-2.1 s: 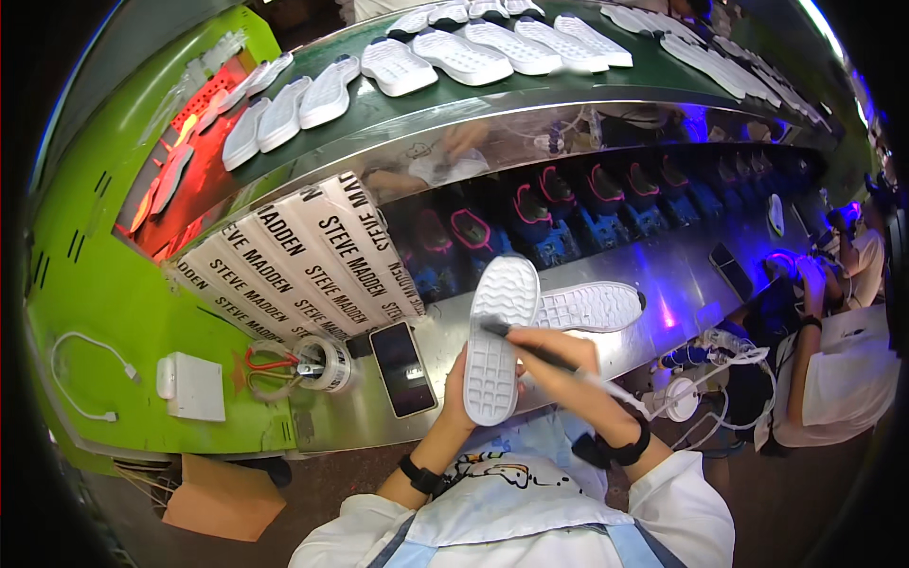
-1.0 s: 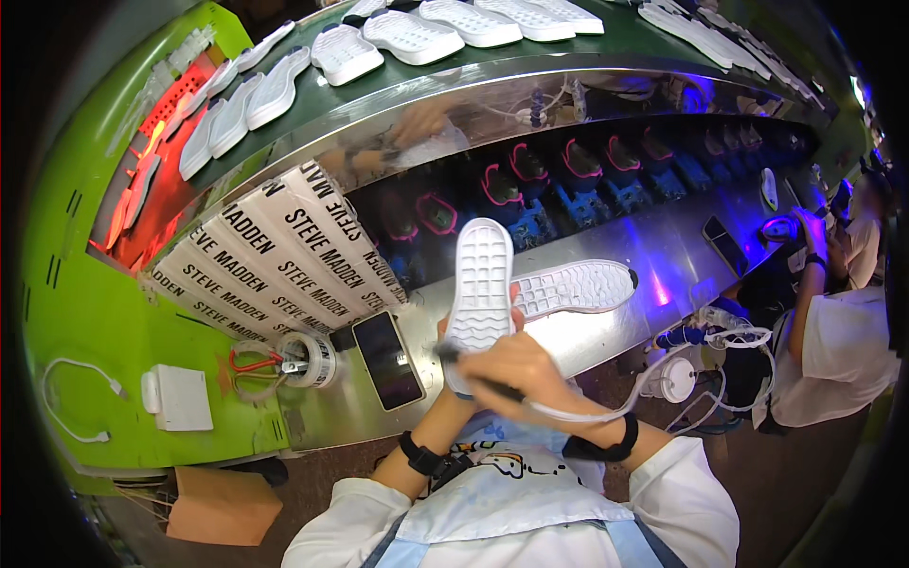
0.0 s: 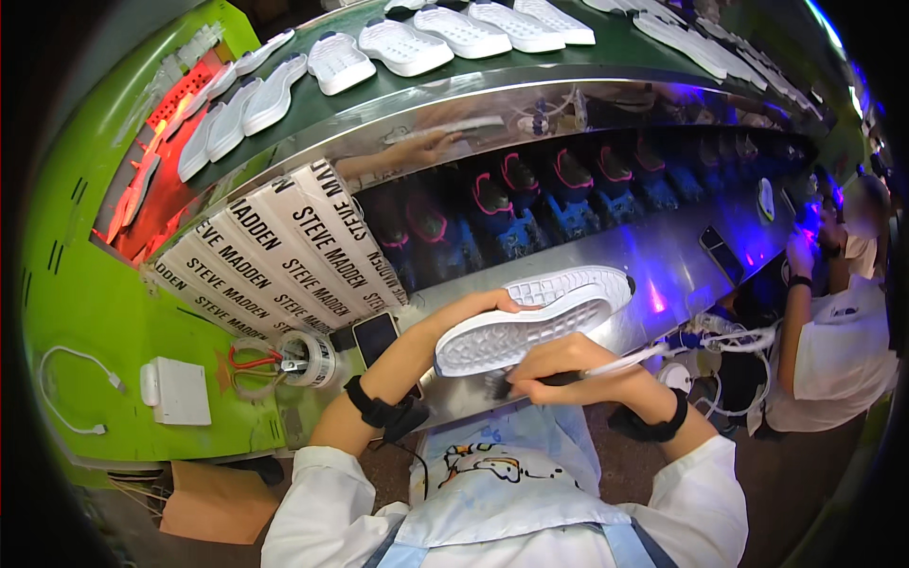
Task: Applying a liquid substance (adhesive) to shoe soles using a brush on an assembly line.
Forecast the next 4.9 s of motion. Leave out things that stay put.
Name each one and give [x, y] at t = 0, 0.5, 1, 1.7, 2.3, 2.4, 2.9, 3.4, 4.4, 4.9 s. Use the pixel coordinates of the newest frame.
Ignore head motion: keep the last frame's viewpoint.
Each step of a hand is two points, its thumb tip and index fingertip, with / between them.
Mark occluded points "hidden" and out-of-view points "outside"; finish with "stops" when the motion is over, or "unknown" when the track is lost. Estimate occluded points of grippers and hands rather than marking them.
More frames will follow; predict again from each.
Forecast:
black glue brush with hose: [554, 379] [569, 295] [574, 296] [549, 279] [556, 280] [563, 283] [513, 332] [511, 403] [518, 377] [559, 388]
white shoe sole: [523, 335] [212, 150] hidden hidden hidden hidden hidden hidden hidden hidden
white shoe sole: [199, 142] [190, 152] [186, 157] [472, 319] [496, 314] [510, 315] [469, 312] [518, 335] [483, 291] [520, 347]
left hand: [516, 304]/[543, 310] [228, 201]/[245, 160] [176, 176]/[173, 173] [462, 341]/[475, 290] [470, 305]/[495, 290] [482, 309]/[505, 301] [426, 324]/[465, 309] [479, 303]/[509, 310] [447, 296]/[505, 290] [513, 315]/[531, 327]
right hand: [528, 391]/[518, 387] [620, 305]/[582, 311] [565, 317]/[563, 287] [543, 291]/[543, 266] [561, 283]/[547, 260] [570, 288]/[555, 264] [499, 339]/[495, 313] [505, 413]/[484, 407] [500, 373]/[490, 374] [532, 405]/[521, 398]

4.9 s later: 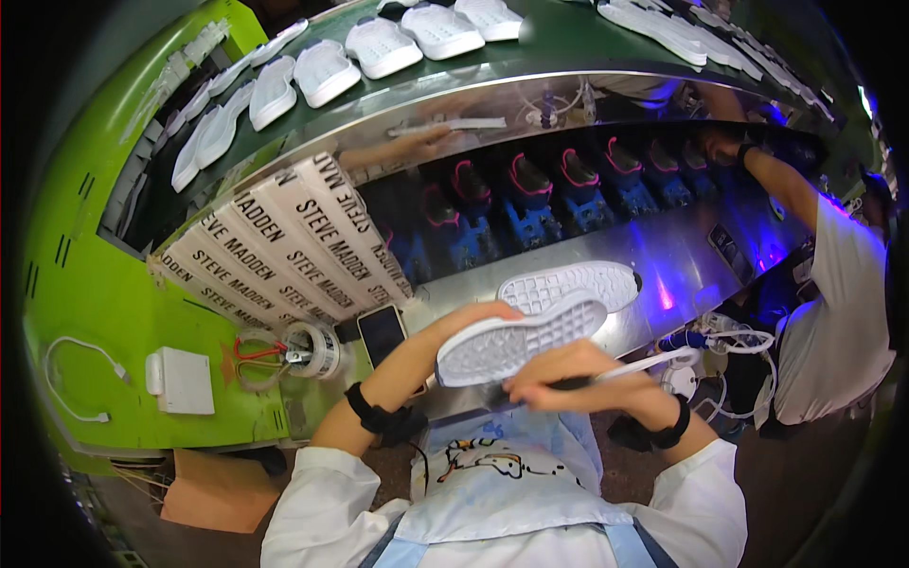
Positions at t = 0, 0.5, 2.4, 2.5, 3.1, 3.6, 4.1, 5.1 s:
black glue brush with hose: [560, 385] [585, 291] [566, 336] [527, 356] [521, 374] [561, 379] [579, 286] [520, 346]
white shoe sole: [520, 342] [177, 138] hidden hidden hidden hidden hidden hidden
white shoe sole: [193, 149] hidden [499, 322] [488, 299] [492, 289] [521, 342] [199, 145] hidden
white shoe sole: [223, 125] [223, 125] [223, 125] [223, 125] [223, 125] [223, 125] [223, 125] [486, 330]
left hand: [516, 311]/[534, 323] [196, 187]/[207, 160] [493, 317]/[521, 325] [462, 303]/[511, 291] [457, 295]/[513, 283] [518, 313]/[537, 322] [216, 186]/[238, 152] [447, 322]/[495, 314]
right hand: [532, 401]/[521, 394] [627, 296]/[596, 298] [548, 370]/[532, 354] [531, 356]/[519, 334] [499, 371]/[488, 376] [532, 394]/[521, 389] [624, 293]/[589, 299] [506, 356]/[497, 332]

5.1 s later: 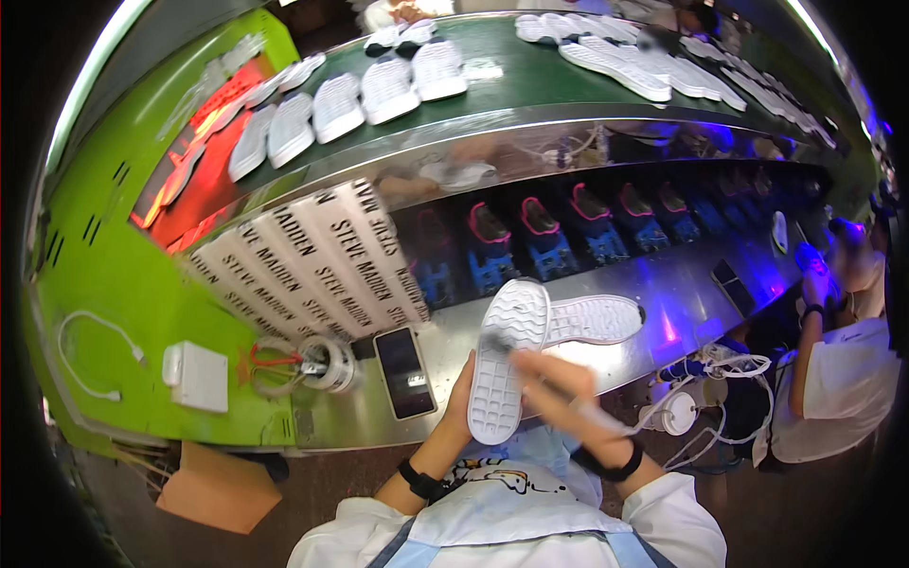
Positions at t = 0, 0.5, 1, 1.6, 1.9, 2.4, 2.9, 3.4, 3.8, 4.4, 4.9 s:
black glue brush with hose: [537, 376] [519, 421] [581, 370] [539, 397] [541, 409] [619, 371] [582, 334] [592, 373] [520, 395] [535, 416] [553, 346]
white shoe sole: [506, 361] [512, 329] [519, 356] [503, 324] [534, 333] [526, 356] [180, 176] hidden hidden hidden hidden
white shoe sole: [251, 142] [251, 142] [251, 142] [251, 142] [251, 142] [251, 142] [251, 142] [261, 307] [493, 358] [530, 382] [509, 345]
left hand: [468, 352]/[513, 347] [475, 314]/[518, 323] [496, 325]/[532, 331] [476, 319]/[530, 313] [503, 320]/[548, 335] [534, 338]/[546, 350] [214, 166]/[201, 171] [275, 332]/[302, 307] [451, 354]/[494, 344] [530, 353]/[534, 372] [468, 354]/[518, 337]
right hand: [523, 385]/[517, 363] [512, 427]/[492, 409] [562, 402]/[550, 384] [515, 393]/[504, 394] [527, 412]/[518, 411] [605, 368]/[597, 367] [612, 326]/[588, 331] [573, 397]/[567, 373] [504, 400]/[496, 384] [528, 428]/[508, 424] [538, 352]/[533, 331]

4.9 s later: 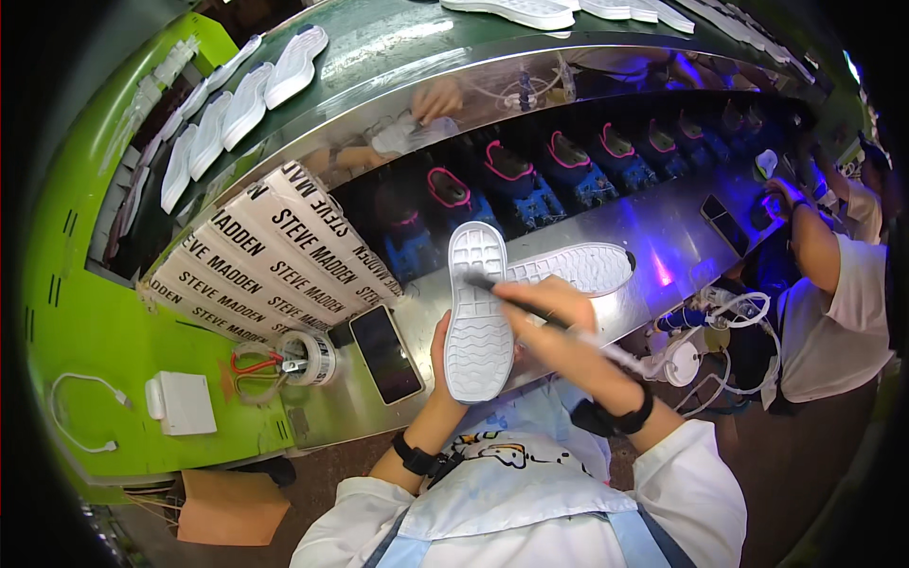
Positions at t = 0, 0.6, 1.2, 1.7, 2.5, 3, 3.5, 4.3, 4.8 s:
black glue brush with hose: [528, 305] [520, 349] [599, 314] [550, 294] [518, 350] [503, 378] [540, 326] [534, 364] [608, 327]
white shoe sole: [477, 312] [477, 275] [487, 314] [129, 196] hidden hidden hidden hidden hidden
white shoe sole: [179, 168] [179, 168] [179, 168] [179, 168] [486, 314] [511, 300] [486, 280] [498, 267] [513, 311]
left hand: [441, 324]/[491, 299] [437, 281]/[496, 269] [491, 300]/[508, 314] [154, 191]/[139, 216] [443, 326]/[480, 308] [476, 286]/[510, 291] [457, 279]/[501, 255] [466, 266]/[525, 270] [520, 286]/[539, 296]
right hand: [513, 314]/[504, 292] [502, 364]/[490, 362] [574, 319]/[567, 319] [571, 278]/[546, 290] [499, 349]/[489, 331] [498, 387]/[478, 378] [531, 336]/[519, 316] [513, 378]/[503, 373] [594, 335]/[587, 333]

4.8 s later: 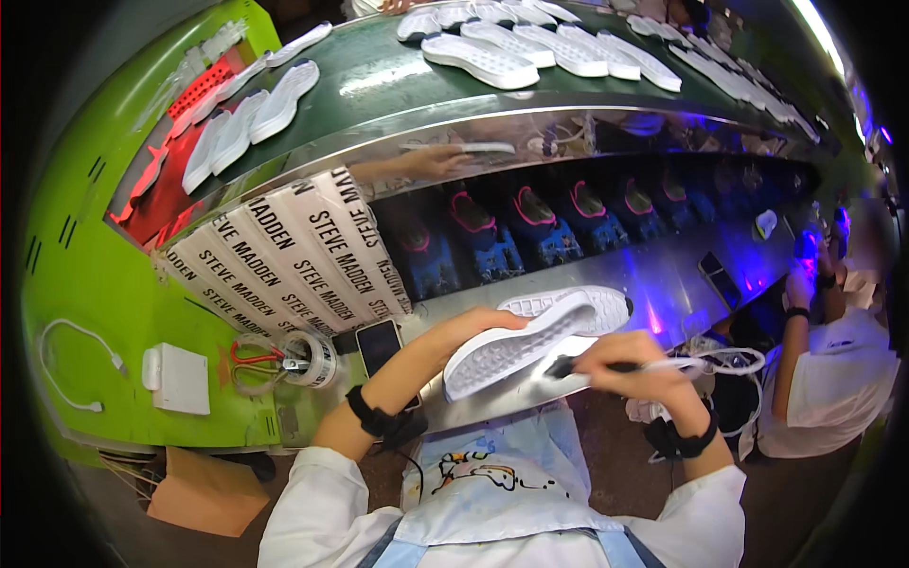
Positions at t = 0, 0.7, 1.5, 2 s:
black glue brush with hose: [604, 366] [588, 335] [608, 318] [636, 305]
white shoe sole: [517, 345] [169, 170] [160, 175] [177, 168]
left hand: [527, 322]/[541, 334] [199, 168]/[184, 183] [186, 176]/[176, 183] [177, 194]/[164, 197]
right hand: [590, 372]/[583, 370] [598, 330]/[580, 331] [624, 305]/[604, 307] [661, 299]/[647, 297]

